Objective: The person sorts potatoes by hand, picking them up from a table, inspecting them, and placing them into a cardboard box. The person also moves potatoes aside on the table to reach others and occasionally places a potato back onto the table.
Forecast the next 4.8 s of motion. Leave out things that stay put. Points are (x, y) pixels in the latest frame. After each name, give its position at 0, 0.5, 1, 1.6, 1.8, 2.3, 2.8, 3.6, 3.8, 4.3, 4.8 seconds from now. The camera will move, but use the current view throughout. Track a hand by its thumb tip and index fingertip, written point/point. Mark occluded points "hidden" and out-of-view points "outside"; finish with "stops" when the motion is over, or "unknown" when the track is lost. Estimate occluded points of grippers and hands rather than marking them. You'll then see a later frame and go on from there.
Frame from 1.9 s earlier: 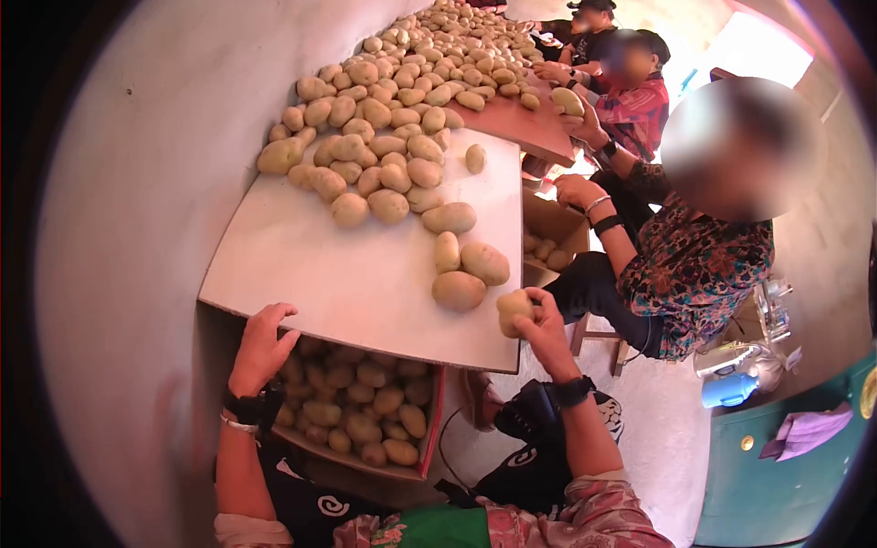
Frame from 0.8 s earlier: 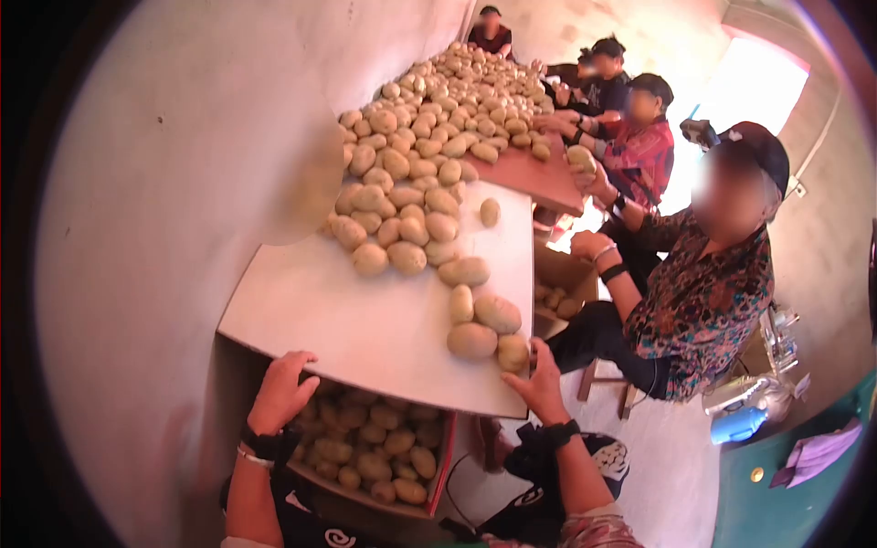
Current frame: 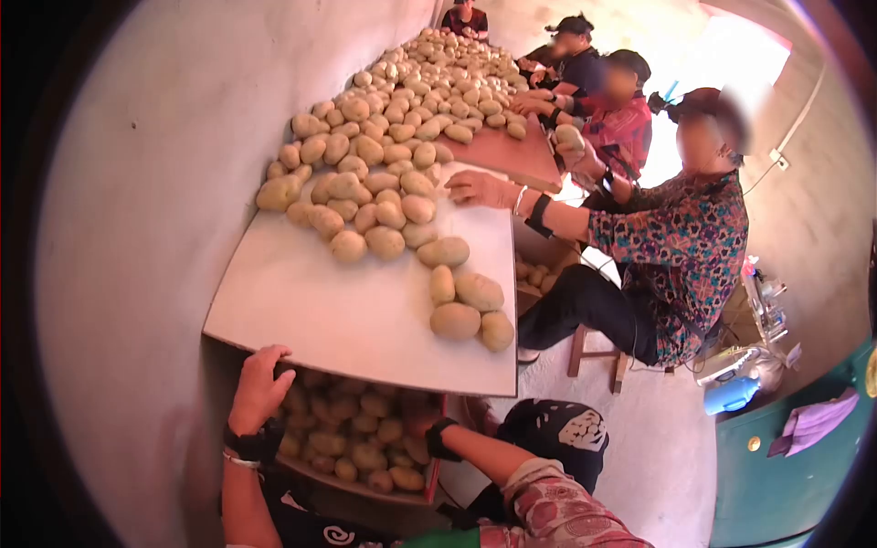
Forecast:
long blemished potato: hidden hidden (407, 442) (468, 360) (465, 355) (462, 351) (461, 333) stops
pale oval potato: hidden hidden hidden hidden hidden hidden hidden hidden (405, 457) (405, 251) (405, 243)
left hand: (291, 376)/(286, 354) (279, 374)/(275, 353) (284, 365)/(280, 344) (296, 357)/(293, 338) (298, 360)/(294, 341) (287, 357)/(284, 337) (276, 343)/(273, 323) (247, 317)/(245, 298) (242, 317)/(240, 297) stops
right hand: (409, 420)/(406, 402) (399, 443)/(408, 419) (414, 462)/(408, 441) (493, 366)/(490, 341) (490, 357)/(497, 339) (471, 371)/(488, 337) (487, 341)/(503, 319) (408, 460)/(405, 453) (406, 464)/(395, 450) (393, 267)/(391, 243) (400, 249)/(393, 231)

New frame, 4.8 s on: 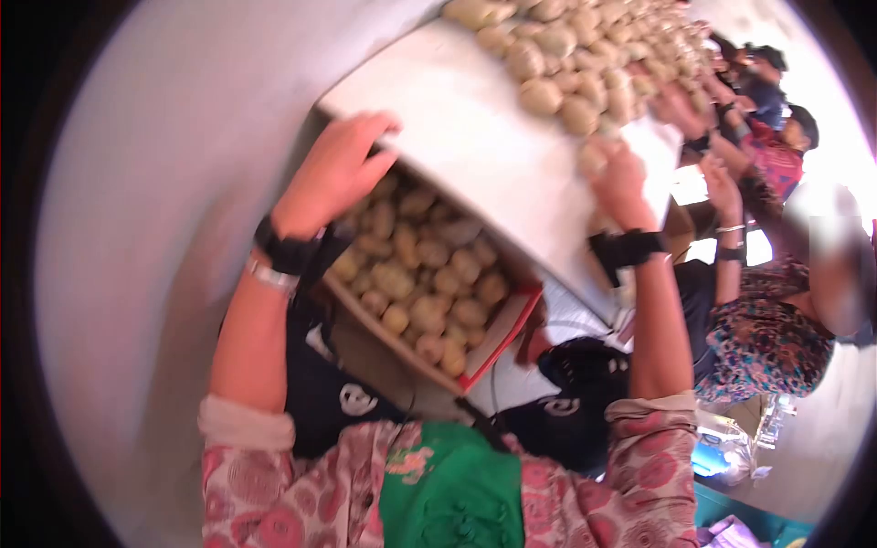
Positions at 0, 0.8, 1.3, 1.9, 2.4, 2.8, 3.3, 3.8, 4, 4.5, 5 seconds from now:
small pinkish potato: (430, 348) (425, 349) (513, 244) (563, 143) (566, 156) stops
large oblong potato: (459, 232) (459, 232) (459, 232) (459, 232) (459, 232) (453, 264) (445, 310) (557, 196) (559, 197) (557, 189) (570, 205)
left hand: (389, 153)/(391, 129) (375, 158)/(376, 135) (382, 163)/(385, 138) (367, 163)/(368, 138) (353, 160)/(352, 137) unknown
right hand: (590, 163)/(592, 141) (415, 347)/(423, 327) (507, 250)/(506, 226) (560, 147)/(569, 130) (423, 311)/(413, 279) (434, 216)/(441, 199) (447, 329)/(449, 286) (562, 214)/(564, 184) (563, 216)/(579, 199) (565, 194)/(567, 188) unknown

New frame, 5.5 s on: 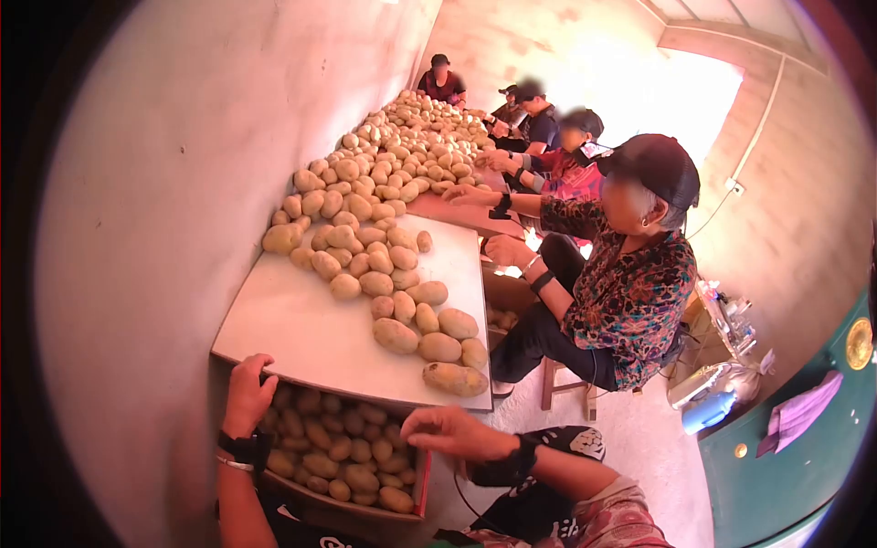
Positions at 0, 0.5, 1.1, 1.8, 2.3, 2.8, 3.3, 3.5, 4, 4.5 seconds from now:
round tan potato: hidden hidden hidden hidden hidden (396, 385) (409, 374) (416, 375) stops
left hand: (272, 381)/(268, 364) (283, 387)/(278, 369) (392, 438)/(392, 425) (335, 447)/(332, 435) (359, 465)/(346, 443) (419, 389)/(408, 356) (422, 395)/(404, 357) (418, 389)/(411, 372) (362, 395)/(347, 378) (287, 434)/(273, 426)
right hand: (410, 447)/(404, 442) (399, 422)/(403, 426) (428, 339)/(417, 345) (466, 306)/(450, 312) (493, 297)/(479, 302) (516, 297)/(496, 302) (514, 305)/(495, 314) (520, 306)/(501, 314) (511, 307)/(488, 314) (491, 305)/(466, 316)

